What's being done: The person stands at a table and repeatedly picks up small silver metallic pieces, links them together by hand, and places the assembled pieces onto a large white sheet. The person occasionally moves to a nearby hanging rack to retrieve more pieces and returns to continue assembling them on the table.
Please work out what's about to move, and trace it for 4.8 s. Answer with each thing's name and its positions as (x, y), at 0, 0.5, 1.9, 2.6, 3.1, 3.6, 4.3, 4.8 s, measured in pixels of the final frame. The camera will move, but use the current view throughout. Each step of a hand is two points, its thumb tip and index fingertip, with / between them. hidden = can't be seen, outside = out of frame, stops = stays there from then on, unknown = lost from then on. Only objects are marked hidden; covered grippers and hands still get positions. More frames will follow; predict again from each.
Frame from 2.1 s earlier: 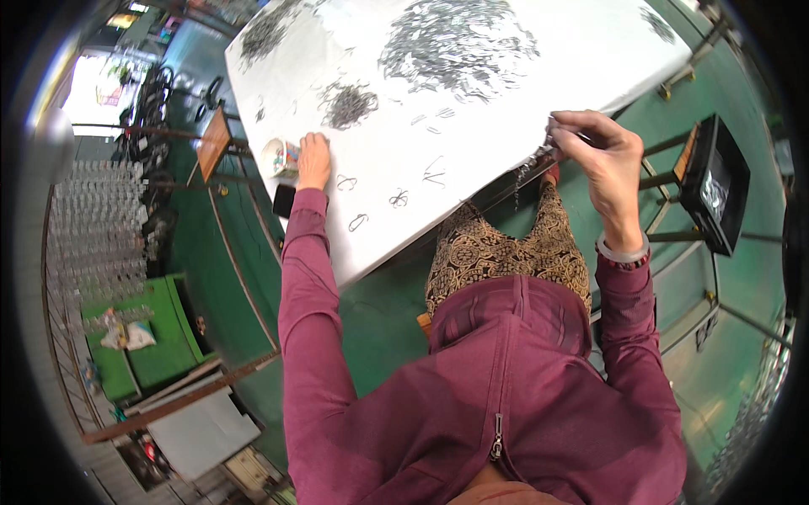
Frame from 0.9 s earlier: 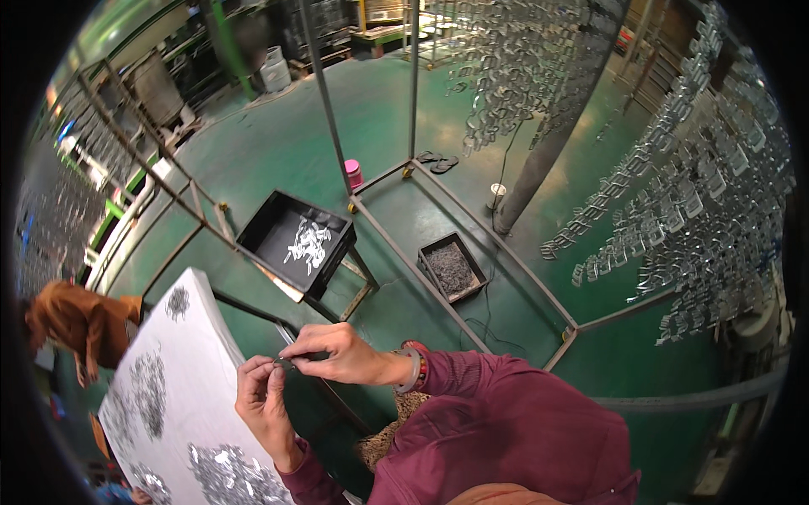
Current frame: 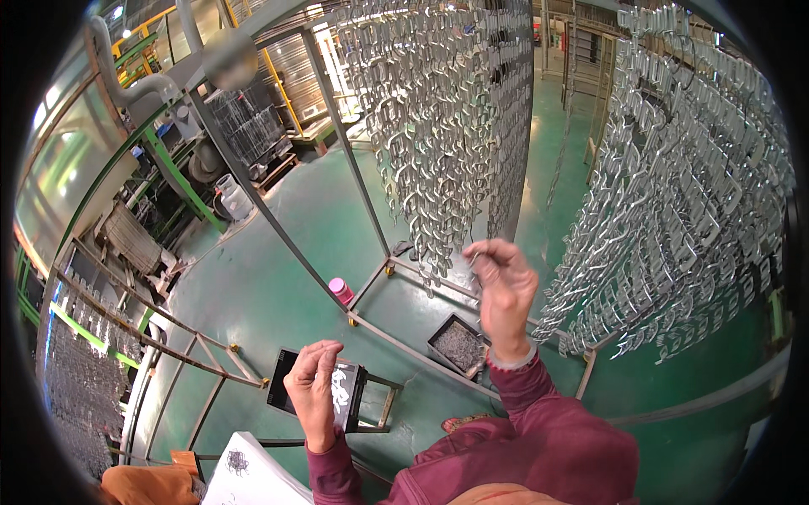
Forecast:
chain of linked silver pieces: (475, 275) (558, 105) hidden hidden hidden hidden hidden hidden
left hand: (332, 353)/(336, 349) (292, 362)/(294, 361) (265, 361)/(267, 360) outside outside outside outside outside
right hand: (478, 259)/(475, 250) (563, 95)/(564, 89) (591, 12)/(594, 6) unknown

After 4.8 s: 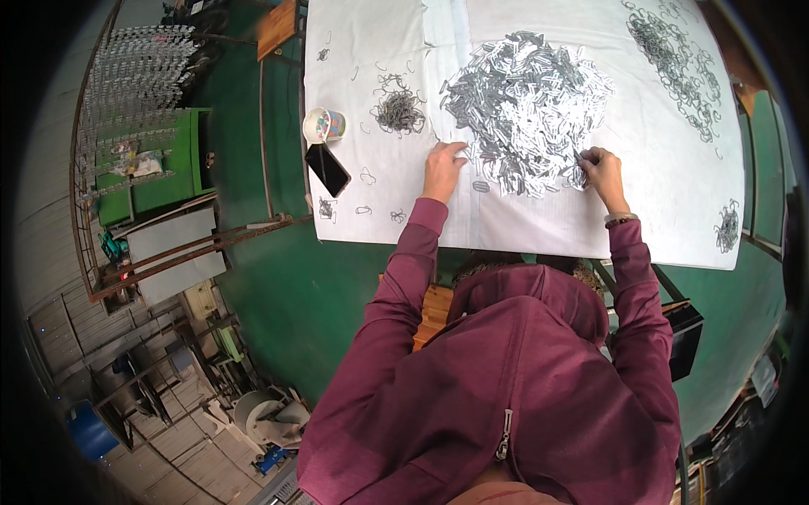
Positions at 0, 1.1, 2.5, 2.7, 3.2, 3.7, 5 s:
handful of silver slotted buckles: hidden hidden (659, 234) (646, 226) (658, 231) (651, 229) (686, 225)
left hand: (464, 161)/(463, 146) (547, 189)/(548, 183) (548, 191)/(560, 168) (564, 219)/(589, 192) (577, 213)/(603, 194) (570, 199)/(578, 176) (591, 177)/(585, 171)
right hand: (583, 159)/(584, 156) (621, 198)/(603, 186) (664, 215)/(657, 203) (648, 208)/(641, 196) (659, 213)/(653, 201) (652, 211)/(646, 198) (694, 219)/(686, 207)

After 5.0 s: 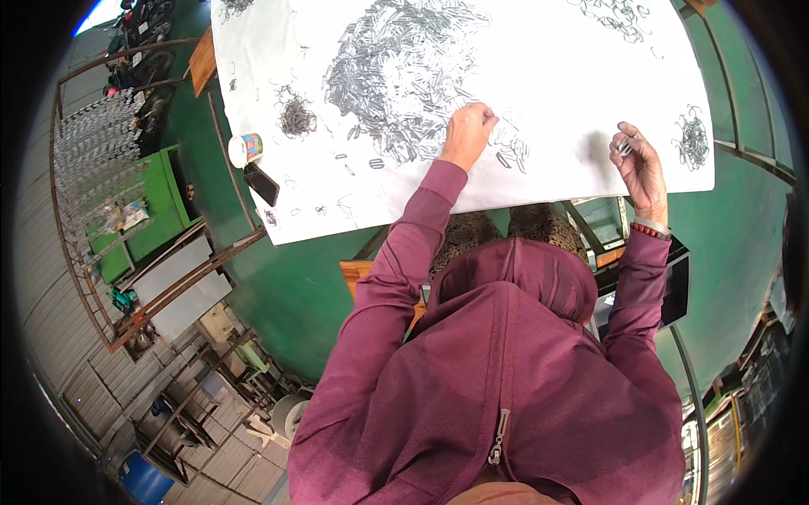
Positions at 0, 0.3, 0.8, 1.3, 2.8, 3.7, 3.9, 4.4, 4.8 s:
handful of silver slotted buckles: (623, 146) (605, 148) (612, 141) (625, 145) (600, 146) (546, 118) (556, 95) (553, 120) (541, 111)
left hand: (494, 119)/(487, 115) (494, 121)/(489, 115) (488, 133)/(492, 123) (480, 136)/(481, 106) (487, 63)/(491, 55) (513, 94)/(509, 87) (488, 84)/(490, 73) (512, 90)/(514, 83) (519, 99)/(512, 84)
right hand: (631, 137)/(619, 125) (614, 130)/(596, 119) (642, 129)/(607, 115) (633, 138)/(617, 122) (612, 123)/(599, 125) (561, 99)/(538, 93) (571, 82)/(552, 76) (575, 101)/(545, 93) (566, 92)/(531, 83)

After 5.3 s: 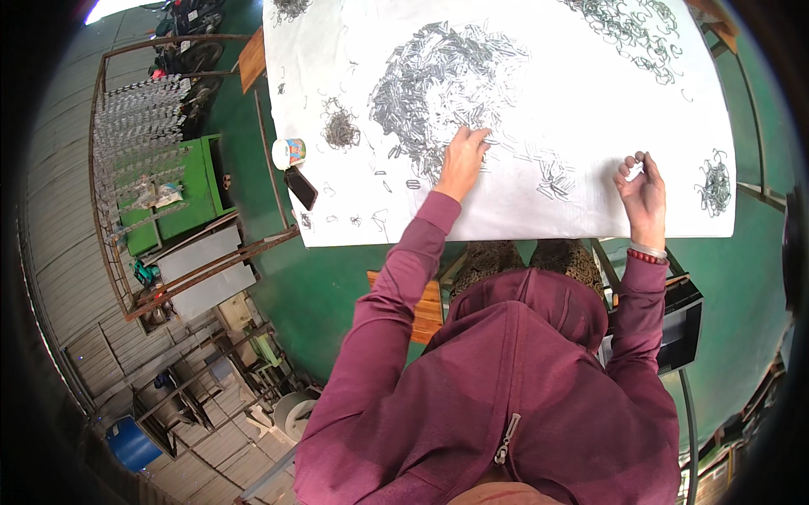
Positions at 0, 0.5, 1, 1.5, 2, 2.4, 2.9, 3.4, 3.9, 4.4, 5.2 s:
handful of silver slotted buckles: (635, 170) (581, 184) (608, 194) (567, 199) (669, 204) (655, 201) (661, 200) (665, 200) (661, 201) stops
left hand: (487, 145)/(488, 134) (517, 150)/(515, 144) (516, 162)/(515, 154) (511, 178)/(511, 174) (507, 177)/(501, 174) (485, 182)/(488, 155) (498, 184)/(507, 153) (471, 171)/(468, 138) (498, 166)/(507, 137) (494, 137)/(499, 118) (541, 129)/(535, 124)
right hand: (646, 155)/(639, 157) (599, 166)/(577, 160) (616, 175)/(608, 179) (586, 178)/(568, 180) (685, 198)/(673, 187) (680, 198)/(661, 177) (683, 194)/(665, 174) (679, 192)/(669, 174) (670, 193)/(668, 183) (672, 199)/(670, 192) (671, 194)/(659, 182)

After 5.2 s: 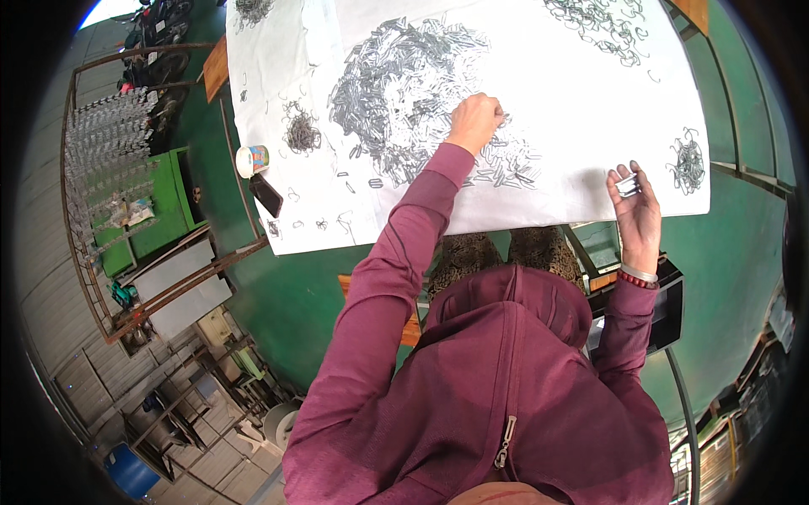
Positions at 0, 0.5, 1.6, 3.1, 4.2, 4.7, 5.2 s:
handful of silver slotted buckles: (628, 186) (569, 144) hidden hidden hidden hidden hidden
left hand: (503, 118)/(497, 114) (485, 113)/(486, 105) (463, 104)/(460, 101) (514, 154)/(512, 147) (468, 175)/(458, 141) (455, 175)/(459, 142) (475, 150)/(490, 118)
right hand: (641, 173)/(628, 163) (590, 134)/(573, 129) (633, 363)/(629, 361) (579, 106)/(570, 99) (477, 117)/(441, 114) (544, 122)/(524, 126) (550, 104)/(514, 92)

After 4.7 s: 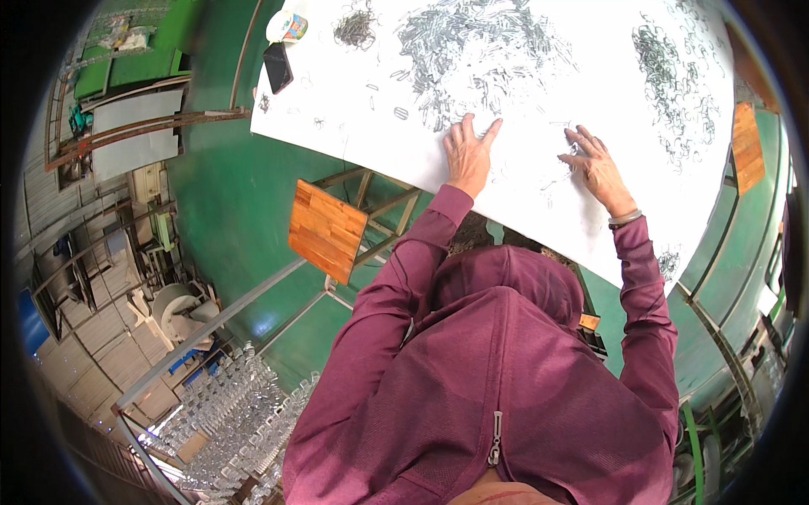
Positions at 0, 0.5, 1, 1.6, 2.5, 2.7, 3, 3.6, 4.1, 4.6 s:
left hand: (477, 150)/(500, 125) (508, 141)/(540, 125) (542, 128)/(548, 120) (537, 155)/(537, 153) (558, 158)/(562, 153) (560, 184)/(562, 179) (553, 150)/(553, 146) (493, 159)/(500, 143) (504, 149)/(534, 139) (494, 148)/(521, 129)
right hand: (580, 159)/(561, 150) (592, 149)/(572, 120) (624, 167)/(628, 151) (587, 176)/(586, 163) (548, 376)/(551, 376) (583, 367)/(592, 368) (612, 268)/(624, 255) (580, 186)/(573, 170) (584, 180)/(571, 153) (563, 122)/(542, 94)

